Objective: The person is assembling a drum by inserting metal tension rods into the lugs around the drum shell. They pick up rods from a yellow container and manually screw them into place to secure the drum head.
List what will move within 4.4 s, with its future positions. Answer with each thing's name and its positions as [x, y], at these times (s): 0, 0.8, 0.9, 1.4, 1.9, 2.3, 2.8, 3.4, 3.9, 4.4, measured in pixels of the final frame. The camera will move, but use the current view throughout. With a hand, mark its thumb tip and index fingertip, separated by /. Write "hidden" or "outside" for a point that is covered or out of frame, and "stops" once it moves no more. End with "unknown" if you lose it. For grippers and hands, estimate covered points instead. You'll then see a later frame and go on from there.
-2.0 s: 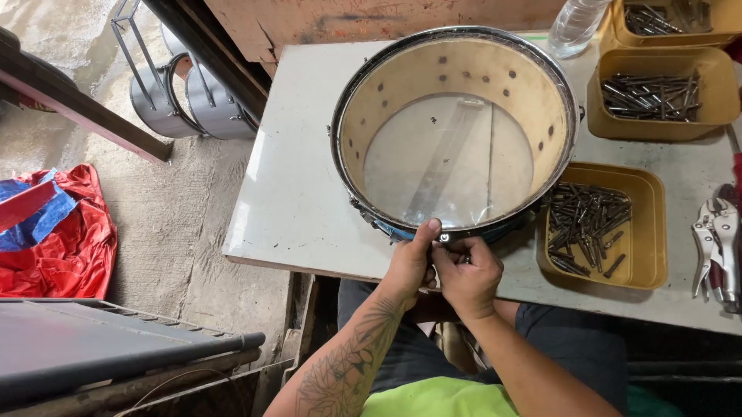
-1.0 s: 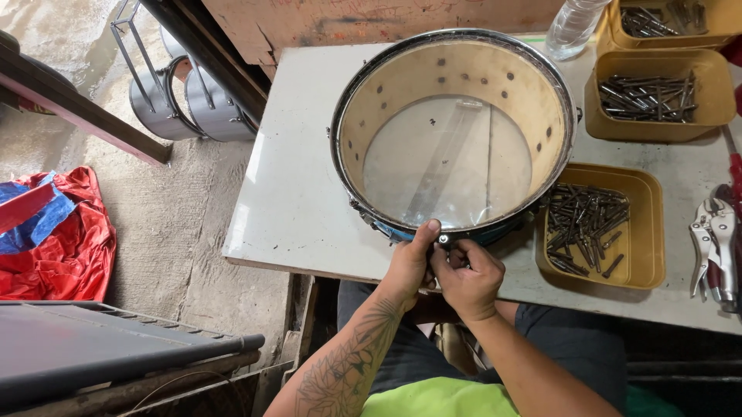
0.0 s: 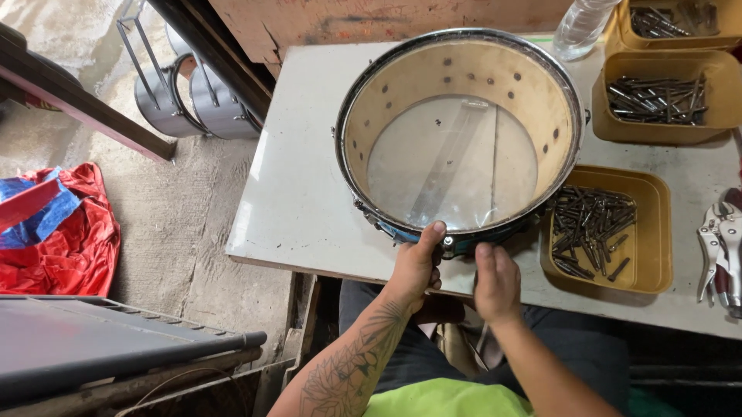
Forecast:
right hand: [484, 242]/[476, 264] [462, 226]/[463, 259] [462, 226]/[463, 258] [452, 252]/[454, 246] [444, 245]/[456, 251] stops

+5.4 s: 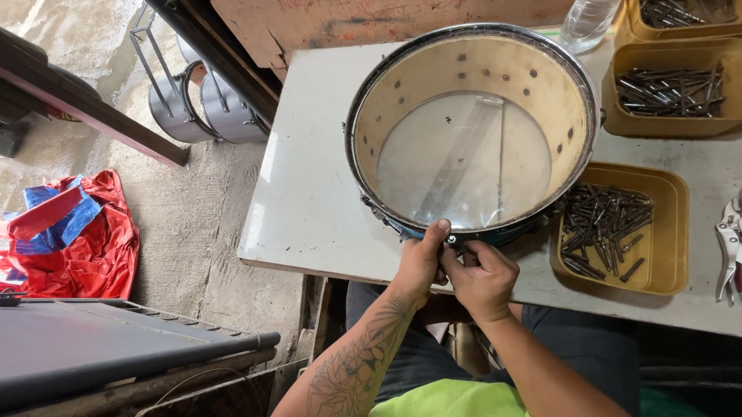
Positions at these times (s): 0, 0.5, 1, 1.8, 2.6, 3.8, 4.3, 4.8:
teal snare drum: [471, 134] [471, 135] [470, 136] [466, 140] [440, 156] [402, 174] stops
metal tension rod: [451, 240] [452, 239] [451, 240] [519, 326] hidden hidden hidden hidden
left hand: [450, 222]/[449, 251] [450, 222]/[450, 253] [450, 222]/[450, 254] [434, 262]/[414, 235] [452, 259]/[418, 253] [475, 140]/[459, 127] stops
right hand: [455, 248]/[461, 254] [453, 244]/[461, 251] [454, 244]/[462, 251] [522, 310]/[524, 310] [468, 283]/[472, 282] [593, 231]/[589, 224] [711, 197]/[705, 183] [660, 222]/[636, 213]

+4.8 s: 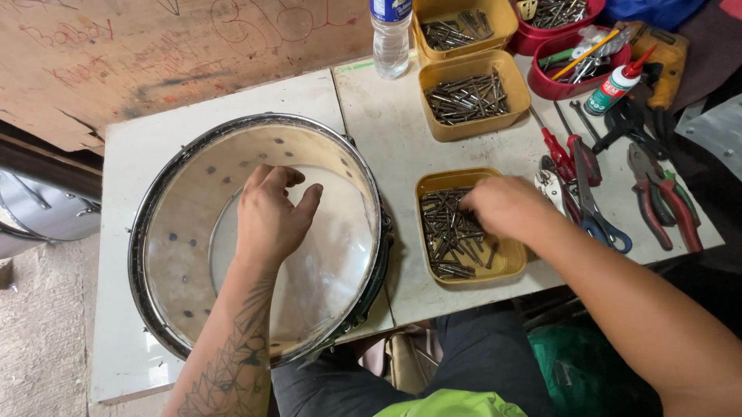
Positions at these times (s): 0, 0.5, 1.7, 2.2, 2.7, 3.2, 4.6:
right hand: [489, 217]/[472, 213] [485, 254]/[485, 250] [495, 257]/[481, 258] [494, 256]/[479, 259] [494, 264]/[482, 267] [465, 254]/[479, 255] [471, 235]/[467, 230]

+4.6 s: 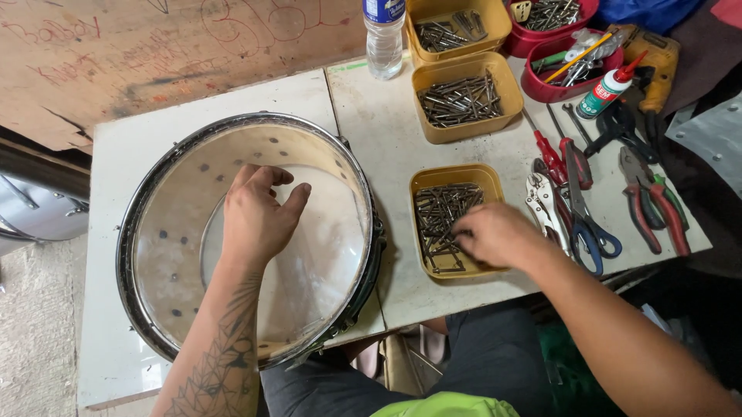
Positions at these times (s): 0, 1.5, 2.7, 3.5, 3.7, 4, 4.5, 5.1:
right hand: [462, 239]/[459, 234] [498, 230]/[475, 221] [471, 226]/[432, 205] [498, 231]/[482, 219] [497, 222]/[484, 208] [478, 232]/[447, 213] [482, 256]/[463, 240] [443, 220]/[434, 211]

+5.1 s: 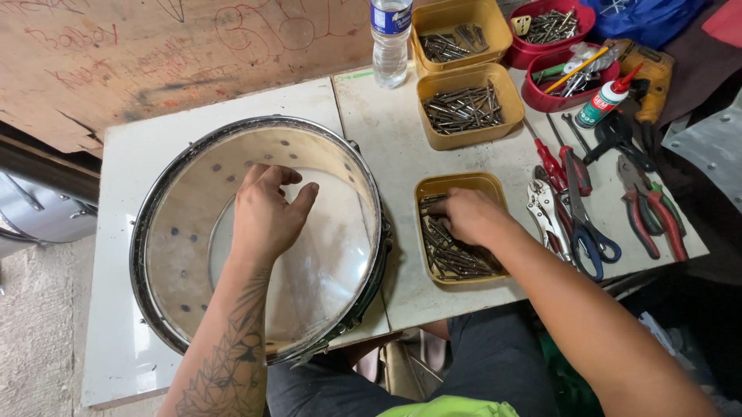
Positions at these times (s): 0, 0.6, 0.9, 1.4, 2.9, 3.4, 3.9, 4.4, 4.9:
metal tension rod: hidden hidden hidden hidden [357, 331] [336, 335] stops
left hand: [309, 189]/[295, 182] [309, 190]/[295, 182] [309, 189]/[295, 181] [307, 190]/[294, 181] [383, 215]/[385, 194] stops
right hand: [447, 223]/[438, 215] [456, 216]/[454, 209] [448, 205]/[450, 202] [437, 209]/[436, 205] [353, 338]/[356, 324] [339, 333]/[333, 327] [364, 330]/[357, 321] [335, 340]/[337, 332] [349, 321]/[347, 321]

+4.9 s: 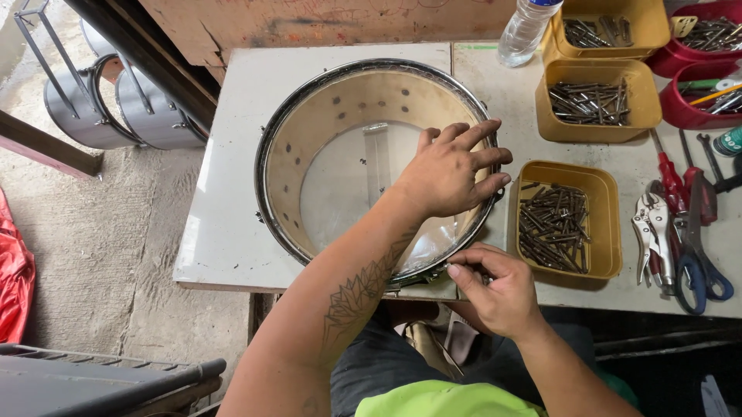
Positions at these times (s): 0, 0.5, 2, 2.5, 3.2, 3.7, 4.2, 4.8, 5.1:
teal snare drum: [376, 174] [375, 173] [378, 178] [384, 185] [380, 171] [355, 152] stops
metal tension rod: [442, 269] [442, 270] [343, 239] stops
left hand: [505, 177]/[509, 158] [505, 178]/[509, 159] [514, 182]/[508, 156] [440, 235]/[424, 197] [305, 237]/[300, 185] [249, 180]/[253, 174] [352, 255]/[335, 245] [350, 246]/[340, 249] [293, 252]/[294, 251]
right hand: [452, 263]/[449, 264] [444, 270]/[445, 268] [429, 292]/[448, 298] [439, 295]/[443, 276] [408, 326]/[404, 290] [426, 321]/[426, 303] [434, 316]/[432, 298] [436, 322]/[433, 304] [453, 325]/[447, 306]

